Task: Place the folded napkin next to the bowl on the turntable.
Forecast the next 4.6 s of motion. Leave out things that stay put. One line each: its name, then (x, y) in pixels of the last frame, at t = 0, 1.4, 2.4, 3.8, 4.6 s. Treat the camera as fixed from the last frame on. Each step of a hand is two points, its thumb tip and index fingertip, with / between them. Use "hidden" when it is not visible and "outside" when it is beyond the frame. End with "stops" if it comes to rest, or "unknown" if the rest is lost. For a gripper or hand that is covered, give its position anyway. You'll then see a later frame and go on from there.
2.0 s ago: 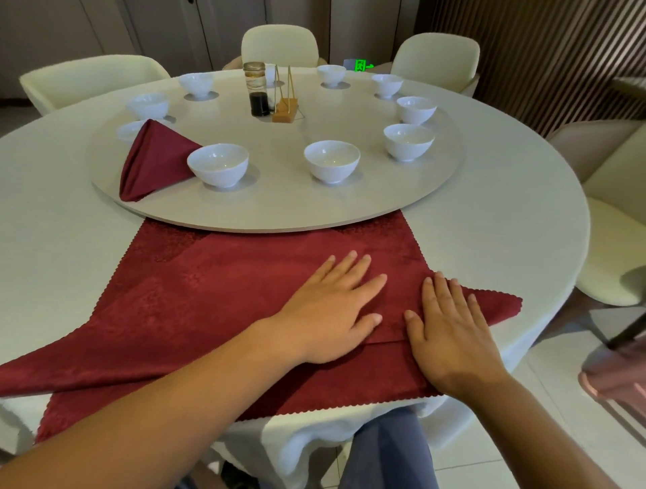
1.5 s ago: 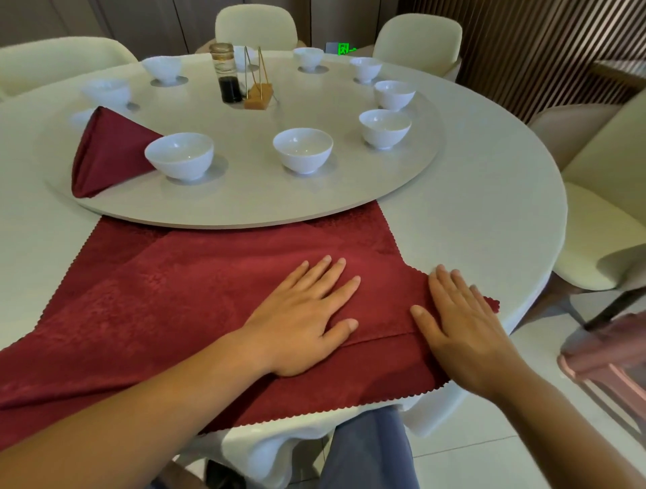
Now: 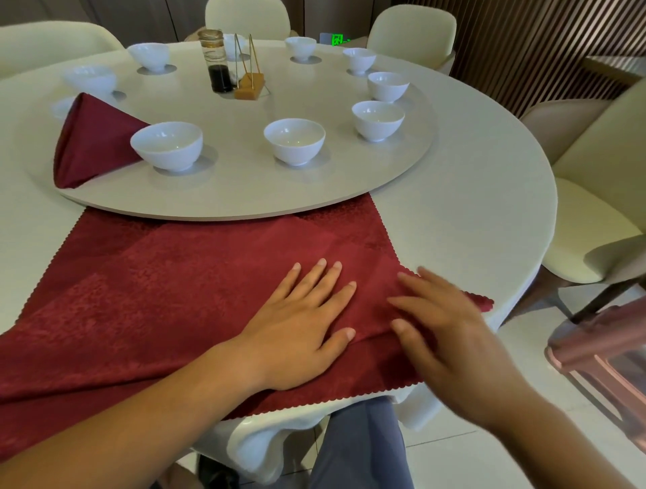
dark red cloth napkin: (222, 300) (226, 309) (174, 304) (218, 299) (215, 330)
left hand: (353, 326)/(356, 275) (168, 343)/(178, 285) (26, 339)/(37, 292) (257, 357)/(259, 354) (210, 396)/(177, 425)
right hand: (399, 321)/(388, 301) (339, 313)/(352, 322) (187, 356)/(189, 336) (343, 353)/(339, 348) (375, 263)/(395, 268)

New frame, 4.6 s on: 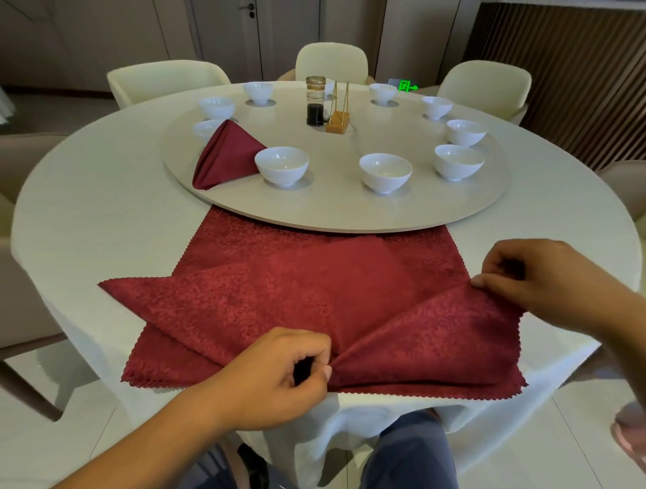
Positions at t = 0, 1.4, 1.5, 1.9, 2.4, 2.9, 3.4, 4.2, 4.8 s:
dark red cloth napkin: (333, 313) (322, 313) (321, 313) (319, 310) (315, 312) (319, 311) (314, 310) (312, 311) (317, 317)
left hand: (328, 364)/(307, 379) (336, 366)/(355, 309) (337, 370)/(355, 310) (330, 386)/(353, 298) (337, 386)/(353, 325) (337, 388)/(354, 325) (338, 390)/(353, 325) (316, 412)/(338, 361) (344, 402)/(362, 381)
right hand: (470, 282)/(490, 288) (397, 263)/(399, 255) (399, 253)/(408, 256) (391, 256)/(387, 248) (378, 286)/(382, 246) (423, 367)/(424, 335) (370, 293)/(367, 265) (351, 413)/(349, 389) (402, 348)/(396, 346)

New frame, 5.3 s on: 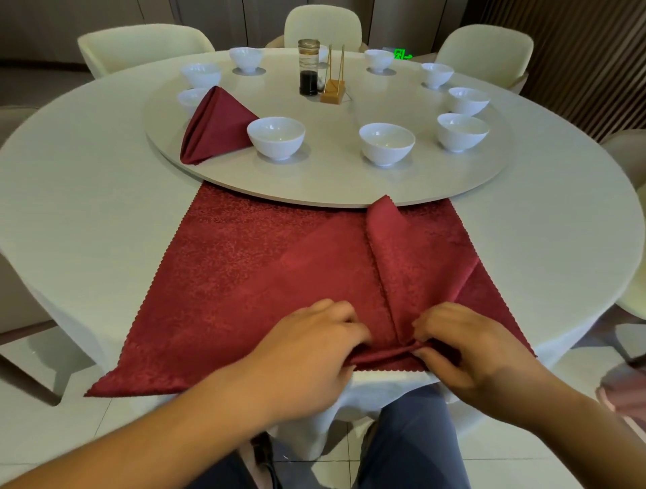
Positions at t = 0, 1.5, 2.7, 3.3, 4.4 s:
dark red cloth napkin: (338, 297) (376, 270) (312, 281) stops
left hand: (363, 352)/(385, 328) (306, 257)/(301, 250) (304, 304)/(316, 269) (323, 302)/(321, 257) (292, 332)/(286, 270)
right hand: (419, 350)/(416, 348) (402, 353)/(421, 364) (386, 332)/(388, 325) (378, 330)/(394, 335) (381, 329)/(394, 334)

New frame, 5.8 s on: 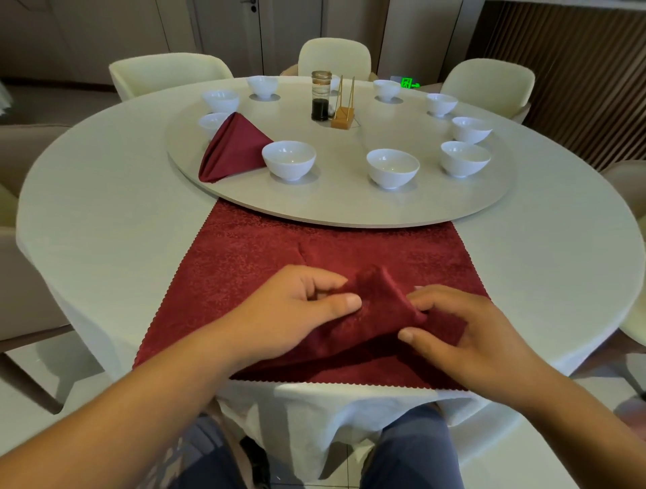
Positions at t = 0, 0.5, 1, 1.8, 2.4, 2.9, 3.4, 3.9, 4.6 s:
dark red cloth napkin: (348, 318) (345, 322) (345, 286) (344, 273) (345, 271) (344, 268) (345, 270) (351, 263) (348, 324)
left hand: (359, 301)/(364, 317) (294, 302)/(303, 277) (285, 249)/(304, 245) (310, 291)/(309, 281) (309, 282)/(318, 268) (315, 249)/(297, 262) (323, 279)/(314, 241) (322, 248)/(307, 262) (331, 320)/(312, 318)
right hand: (396, 331)/(399, 317) (394, 293)/(386, 290) (402, 255)/(380, 252) (377, 305)/(376, 304) (383, 281)/(376, 274) (374, 266)/(380, 271) (370, 277)/(376, 251) (386, 268)/(386, 268) (371, 321)/(389, 329)

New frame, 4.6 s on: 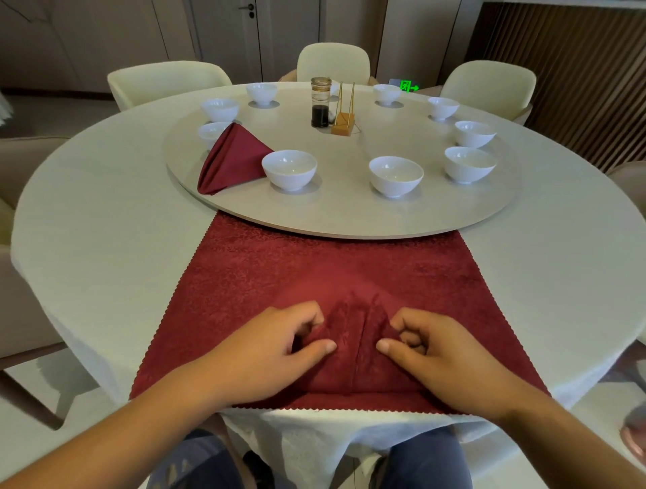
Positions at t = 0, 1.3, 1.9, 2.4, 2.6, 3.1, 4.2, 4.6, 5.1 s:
dark red cloth napkin: (355, 348) (341, 329) (359, 335) (361, 328) (364, 331) (365, 332) (353, 329) (361, 329) (364, 328)
left hand: (337, 344)/(317, 342) (322, 288)/(313, 279) (379, 366)/(362, 301) (369, 350)/(372, 302) (368, 350)/(369, 302) (371, 350)/(367, 297) (297, 372)/(287, 307) (365, 331)/(377, 297) (357, 286)/(357, 246)
right hand: (379, 344)/(398, 352) (350, 288)/(377, 290) (365, 290)/(397, 291) (379, 372)/(370, 335) (375, 394)/(376, 349) (452, 389)/(456, 349) (362, 373)/(353, 357) (376, 387)/(358, 357) (376, 384)/(356, 358)

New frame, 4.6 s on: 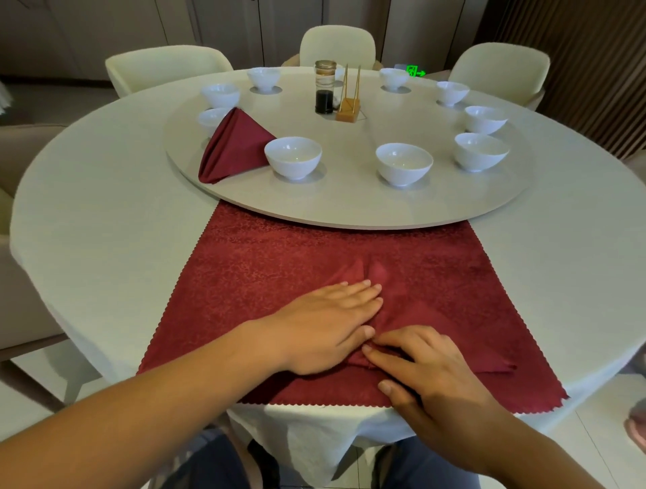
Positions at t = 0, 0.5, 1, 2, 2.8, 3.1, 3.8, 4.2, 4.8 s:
dark red cloth napkin: (368, 323) (371, 321) (369, 322) (378, 316) (376, 328) (357, 311) (356, 329) stops
left hand: (372, 324)/(385, 289) (364, 278)/(363, 236) (373, 364)/(377, 342) (377, 346)/(378, 346) (368, 333)/(366, 350) (332, 326)/(324, 340) (335, 312)/(339, 273) (358, 327)/(351, 272) (364, 356)/(352, 290)
right hand: (384, 382)/(366, 351) (384, 379)/(363, 352) (408, 376)/(396, 353) (441, 388)/(445, 352) (384, 349)/(375, 282) (383, 310)/(380, 300) (371, 310)/(361, 307) (372, 310)/(381, 308) (387, 332)/(375, 301)

